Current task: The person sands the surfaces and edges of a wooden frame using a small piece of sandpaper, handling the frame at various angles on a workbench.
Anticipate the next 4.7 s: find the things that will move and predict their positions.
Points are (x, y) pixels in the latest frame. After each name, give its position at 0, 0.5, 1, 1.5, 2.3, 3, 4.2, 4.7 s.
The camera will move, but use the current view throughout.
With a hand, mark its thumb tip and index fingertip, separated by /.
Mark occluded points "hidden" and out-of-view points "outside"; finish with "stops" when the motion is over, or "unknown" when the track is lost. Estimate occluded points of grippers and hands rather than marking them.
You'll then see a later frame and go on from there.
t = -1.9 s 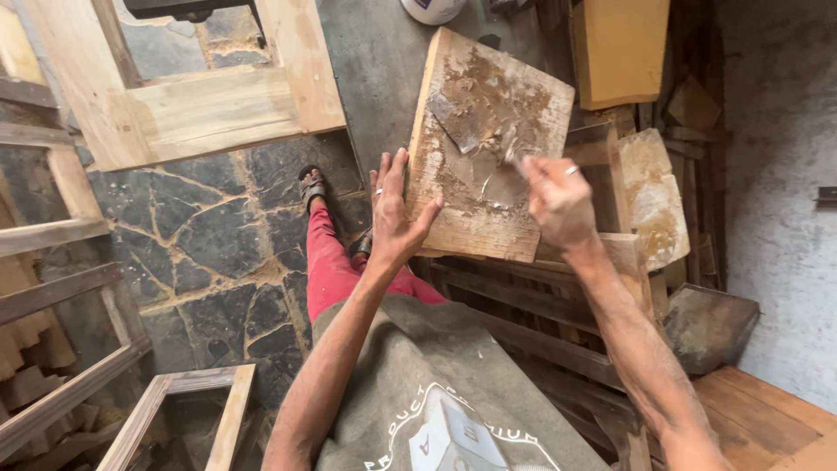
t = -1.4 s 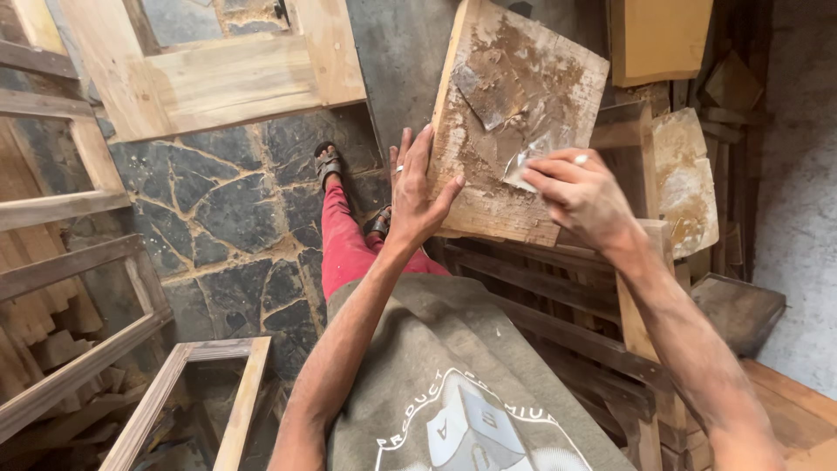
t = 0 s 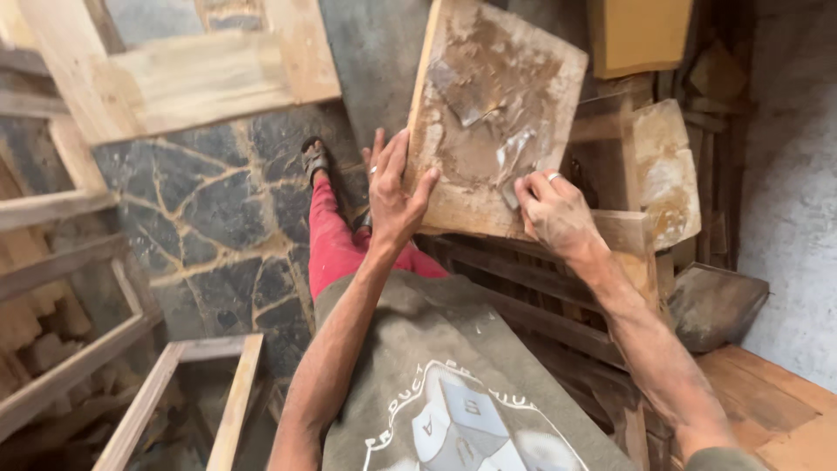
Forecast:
small flat metal putty scraper: (513, 191) (534, 126) (509, 166) (504, 175) (517, 172) (488, 175) (552, 145) (516, 142)
right hand: (528, 206)/(520, 187) (544, 139)/(539, 125) (530, 167)/(516, 170) (505, 197)/(499, 179) (547, 169)/(534, 191) (509, 173)/(494, 169) (568, 145)/(564, 140) (542, 132)/(534, 129)

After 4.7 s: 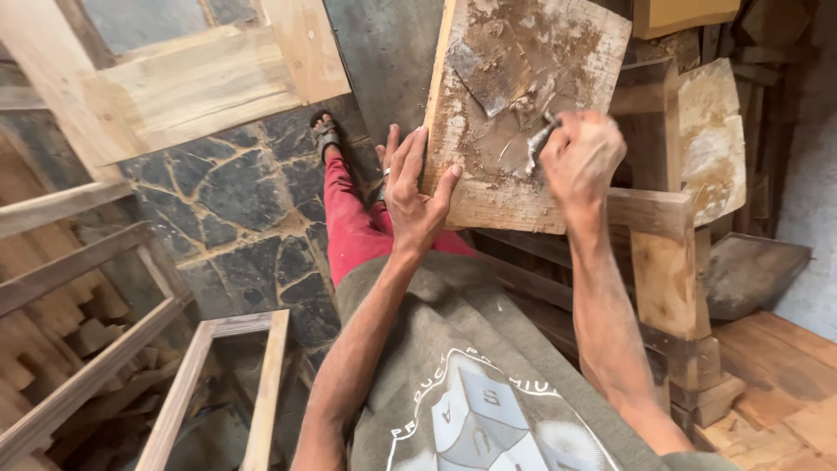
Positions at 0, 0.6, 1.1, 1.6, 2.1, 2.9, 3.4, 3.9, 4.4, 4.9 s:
small flat metal putty scraper: (543, 136) (564, 133) (580, 137) (506, 181) (547, 151) (528, 158) (577, 164) (551, 155) (595, 140) (550, 133)
right hand: (572, 125)/(563, 121) (586, 158)/(576, 133) (606, 135)/(592, 128) (525, 186)/(514, 178) (564, 154)/(549, 132) (552, 150)/(541, 160) (596, 173)/(595, 175) (556, 193)/(560, 188) (616, 156)/(612, 135) (581, 132)/(563, 124)

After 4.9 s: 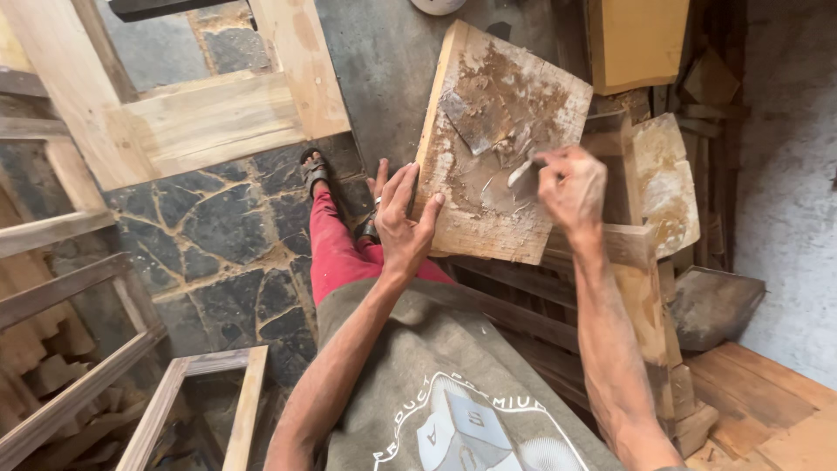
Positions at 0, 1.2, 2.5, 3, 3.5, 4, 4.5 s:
small flat metal putty scraper: (527, 166) (534, 181) (497, 214) (340, 155) (284, 138) (241, 171) (261, 178)
left hand: (438, 198)/(414, 165) (439, 197)/(412, 164) (400, 215)/(364, 186) (88, 87)/outside (60, 60)/(117, 75) (65, 59)/(119, 68) (73, 64)/(123, 69)
right hand: (554, 165)/(538, 158) (542, 198)/(540, 177) (510, 220)/(495, 205) (343, 180)/(348, 168) (280, 157)/(276, 128) (245, 198)/(251, 178) (276, 177)/(273, 172)

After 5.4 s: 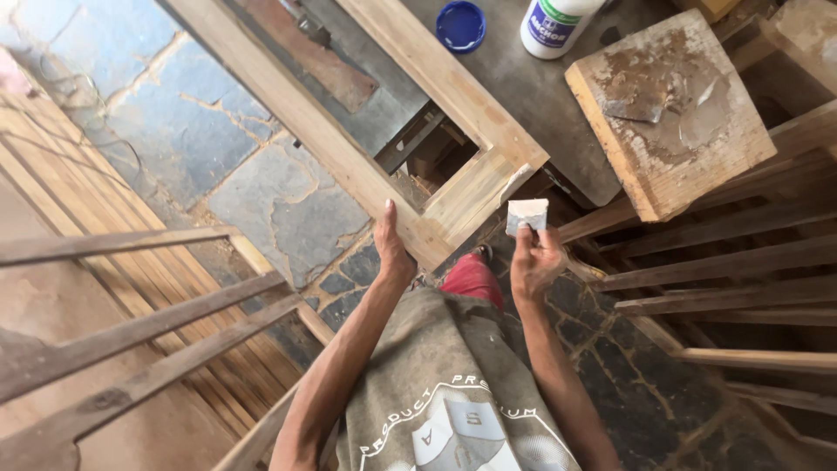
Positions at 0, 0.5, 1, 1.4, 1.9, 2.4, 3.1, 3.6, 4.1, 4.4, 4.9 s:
small flat metal putty scraper: (527, 217) (535, 224) (508, 230) (494, 225) (474, 272) (495, 264) (471, 262) (471, 271) (530, 229) (510, 206) (503, 243)
left hand: (387, 203)/(398, 198) (411, 212)/(422, 227) (469, 187)/(463, 153) (465, 195)/(462, 163) (465, 194)/(461, 165) (465, 192)/(460, 173) (465, 192)/(459, 172) (465, 191)/(460, 173) (464, 192)/(459, 174) (465, 186)/(460, 169) (466, 179)/(457, 179)
right hand: (523, 225)/(526, 217) (534, 227)/(535, 223) (499, 236)/(497, 239) (485, 229)/(490, 229) (475, 286)/(476, 297) (501, 265)/(500, 253) (477, 264)/(475, 245) (474, 270)/(473, 258) (543, 234)/(547, 229) (520, 217)/(517, 208) (509, 254)/(505, 248)

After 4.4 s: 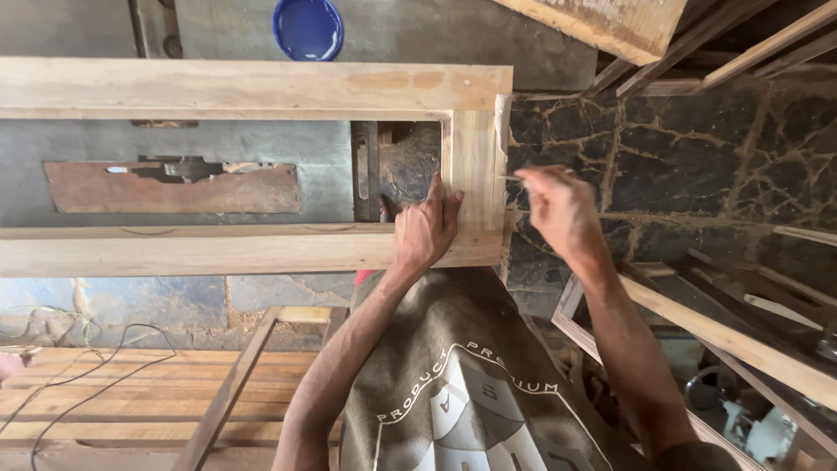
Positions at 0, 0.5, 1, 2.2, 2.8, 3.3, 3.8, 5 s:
small flat metal putty scraper: (513, 177) (530, 209) (525, 114) (496, 128) (487, 115) (473, 132) (492, 101) (541, 175)
left hand: (458, 194)/(434, 173) (453, 188)/(441, 187) (373, 207)/(360, 188) (365, 238)/(337, 215) (357, 240)/(332, 217) (352, 239)/(332, 215) (353, 242)/(335, 218) (357, 243)/(337, 221)
right hand: (532, 182)/(521, 173) (545, 217)/(535, 211) (534, 128)/(534, 121) (513, 127)/(503, 120) (506, 118)/(497, 108) (506, 129)/(480, 116) (515, 100)/(495, 93) (555, 184)/(549, 180)

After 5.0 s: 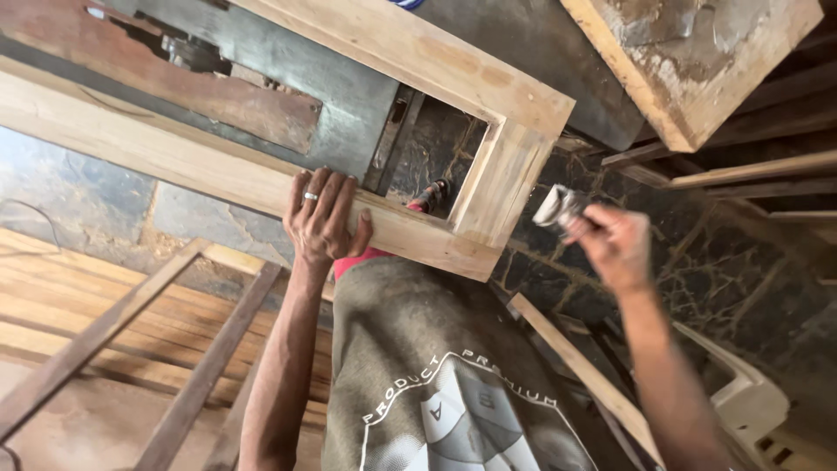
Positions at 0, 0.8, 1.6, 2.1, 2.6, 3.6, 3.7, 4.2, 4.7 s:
small flat metal putty scraper: (560, 209) (513, 272) (479, 277) (460, 261) (464, 246) (544, 271) (540, 259) (445, 265) (446, 265)
right hand: (570, 222)/(565, 217) (523, 283)/(522, 273) (495, 280)/(487, 270) (478, 274)/(461, 257) (485, 259)/(464, 243) (561, 275)/(552, 260) (551, 270)/(545, 260) (452, 286)/(448, 265) (469, 273)/(448, 263)

